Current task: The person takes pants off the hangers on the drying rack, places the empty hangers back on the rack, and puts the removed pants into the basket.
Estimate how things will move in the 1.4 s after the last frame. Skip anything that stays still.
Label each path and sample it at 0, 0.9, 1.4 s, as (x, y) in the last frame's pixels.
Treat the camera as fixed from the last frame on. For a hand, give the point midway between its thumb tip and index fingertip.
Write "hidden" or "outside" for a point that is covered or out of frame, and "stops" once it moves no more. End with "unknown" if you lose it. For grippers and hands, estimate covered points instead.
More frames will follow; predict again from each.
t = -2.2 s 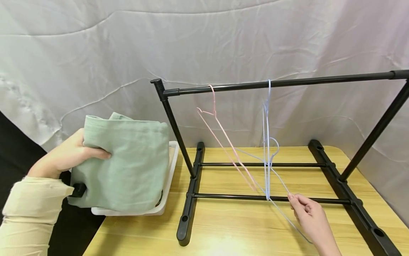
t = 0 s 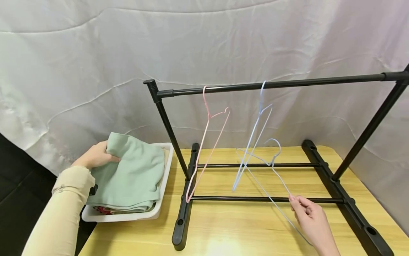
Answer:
light blue hanger: hidden (284, 184) (298, 178)

